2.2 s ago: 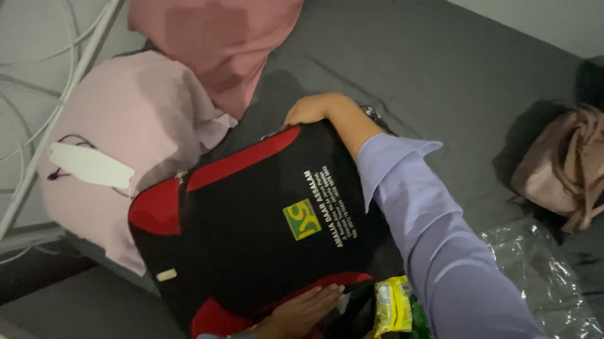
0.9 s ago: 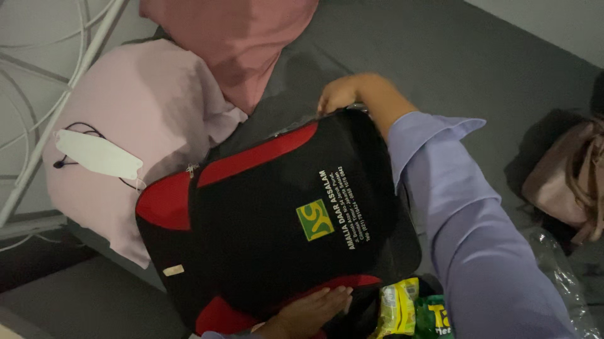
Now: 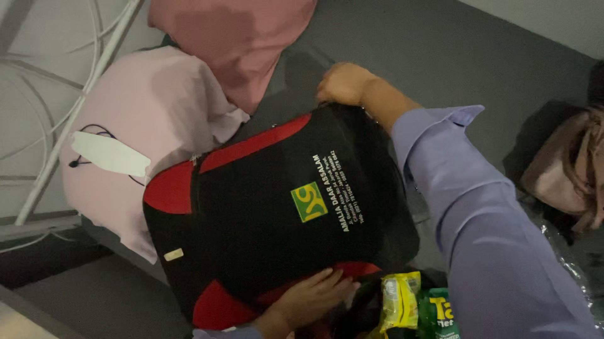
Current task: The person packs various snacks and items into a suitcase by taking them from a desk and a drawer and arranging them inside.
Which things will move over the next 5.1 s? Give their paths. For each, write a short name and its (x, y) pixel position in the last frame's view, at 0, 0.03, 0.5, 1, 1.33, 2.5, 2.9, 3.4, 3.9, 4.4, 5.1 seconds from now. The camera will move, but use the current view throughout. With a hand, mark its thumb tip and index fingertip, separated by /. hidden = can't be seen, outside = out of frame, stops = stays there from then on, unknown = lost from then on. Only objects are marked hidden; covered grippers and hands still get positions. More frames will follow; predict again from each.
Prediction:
black and red suitcase: (280, 218) (280, 218) (292, 220) (293, 221) (291, 224) (287, 215) (275, 216) (267, 222) (258, 241) (287, 231) (270, 253)
left hand: (334, 304)/(352, 282) (338, 302)/(355, 276) (329, 197)/(318, 154) (326, 200)/(316, 158) (328, 200)/(317, 159) (328, 194)/(315, 155) (319, 215)/(301, 176) (311, 291)/(310, 243) (185, 299)/(180, 272) outside outside
right hand: (329, 96)/(325, 98) (327, 96)/(323, 98) (334, 115)/(327, 116) (339, 110)/(335, 108) (328, 118)/(321, 121) (433, 221)/(429, 218) (428, 246)/(427, 239) (367, 299)/(359, 290) outside outside outside

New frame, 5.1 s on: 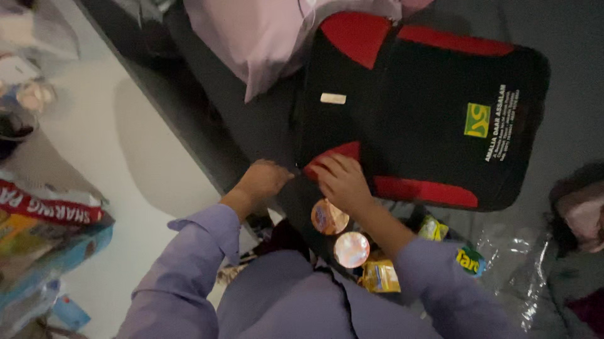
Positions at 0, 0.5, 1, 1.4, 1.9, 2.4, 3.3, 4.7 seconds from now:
black and red suitcase: (420, 113) (416, 115) (418, 119) (416, 121) (421, 122) (429, 134) (424, 141) (425, 130)
left hand: (286, 179)/(291, 176) (294, 181)/(291, 182) (290, 180)/(286, 179) (285, 175)/(281, 173) (292, 116)/(283, 120) (381, 42)/(372, 47) (329, 51)/(325, 53) (324, 47)/(324, 45)
right hand: (322, 178)/(316, 165) (299, 176)/(300, 169) (305, 188)/(295, 168) (305, 191)/(294, 172) (308, 195)/(303, 182) (352, 171)/(352, 150) (355, 169)/(353, 151) (318, 66)/(327, 62)

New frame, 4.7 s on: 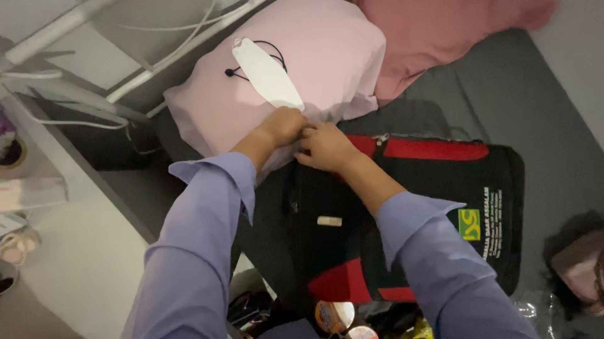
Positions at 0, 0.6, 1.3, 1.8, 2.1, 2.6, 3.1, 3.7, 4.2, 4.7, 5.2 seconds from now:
black and red suitcase: (406, 221) (412, 217) (405, 219) (398, 209) (402, 211) (401, 212) (403, 215) (402, 214) (400, 219) (373, 225) (365, 217)
left hand: (304, 133)/(304, 130) (307, 140)/(317, 134) (279, 168)/(288, 162) (285, 165)/(284, 158) (293, 163)/(293, 154) (291, 163)/(291, 157) (296, 151)/(298, 146) (281, 168)/(285, 167) (271, 224)/(279, 220) (292, 252)/(277, 231) (331, 315)/(325, 281)
right hand: (298, 159)/(307, 152) (304, 173)/(314, 161) (343, 150)/(346, 137) (349, 146)/(348, 129) (350, 148)/(349, 130) (350, 149)/(348, 132) (351, 147)/(349, 131) (354, 147)/(353, 131) (347, 213)/(355, 187) (317, 295)/(329, 265) outside/(431, 316)

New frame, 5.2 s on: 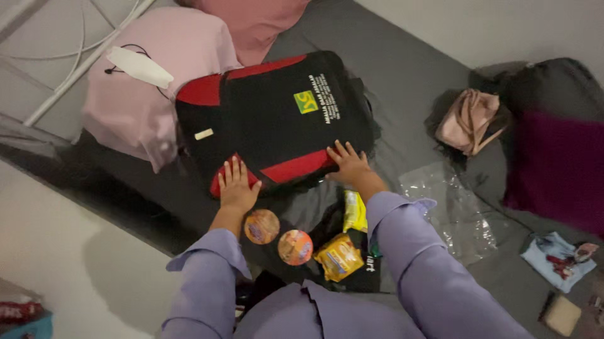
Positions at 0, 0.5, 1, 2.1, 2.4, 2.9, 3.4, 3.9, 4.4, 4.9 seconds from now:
black and red suitcase: (272, 122) (263, 110) (251, 126) stops
orange-lidded snack cup: (261, 226) (261, 226) (239, 239) (465, 292) (465, 299) (465, 288) stops
orange-lidded snack cup: (295, 247) (295, 247) (271, 264) outside outside outside stops
yellow snack packet: (355, 211) (355, 211) (355, 211) (355, 211) (355, 211) (322, 209) (366, 193) (456, 211) stops
green and blue Taro snack bag: (375, 247) (375, 247) (375, 247) (375, 247) (375, 247) (444, 216) (442, 219) (510, 265) (495, 275) (495, 275)
left hand: (259, 181)/(241, 158) (259, 222)/(248, 196) (255, 250)/(244, 218) (469, 306)/(503, 296) (461, 305)/(486, 295) (341, 210)/(327, 192) (389, 203)/(381, 193) (432, 204)/(424, 192) (300, 239)/(276, 227) (314, 240)/(304, 250)
right hand: (327, 177)/(330, 145) (328, 197)/(322, 171) (268, 283)/(263, 250) (460, 336)/outside outside (397, 238)/(414, 235) (416, 240)/(413, 239) (507, 278)/(512, 282) (334, 264)/(343, 262) (332, 258)/(334, 259)

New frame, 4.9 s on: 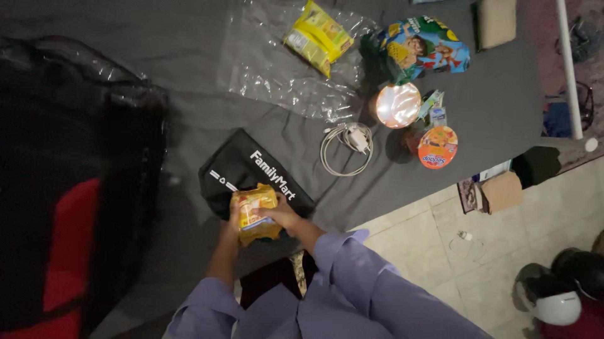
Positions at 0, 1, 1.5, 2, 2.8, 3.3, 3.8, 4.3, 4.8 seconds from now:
black and red suitcase: (71, 193) (71, 193) (71, 193) (71, 193) (49, 143) (41, 108) (23, 124) (31, 125) (36, 132)
orange Energen packet: (257, 214) (403, 167) (396, 170) (396, 170) hidden hidden hidden hidden hidden
black FamilyMart bag: (253, 176) (375, 32) (552, 104) (506, 114) hidden hidden hidden hidden hidden
left hand: (236, 202)/(244, 208) (297, 94)/(309, 80) (497, 135)/(494, 117) (216, 193)/(208, 182) (117, 265)/(81, 259) (135, 243)/(101, 230) (112, 235)/(80, 239) (131, 231)/(107, 217) (134, 236)/(108, 221)
right hand: (257, 212)/(268, 198) (409, 177)/(418, 172) (559, 158)/(573, 149) (468, 185)/(472, 190) (135, 157)/(90, 136) (155, 158)/(89, 126) (127, 172)/(67, 136) (150, 193)/(96, 179) (151, 195)/(90, 182)

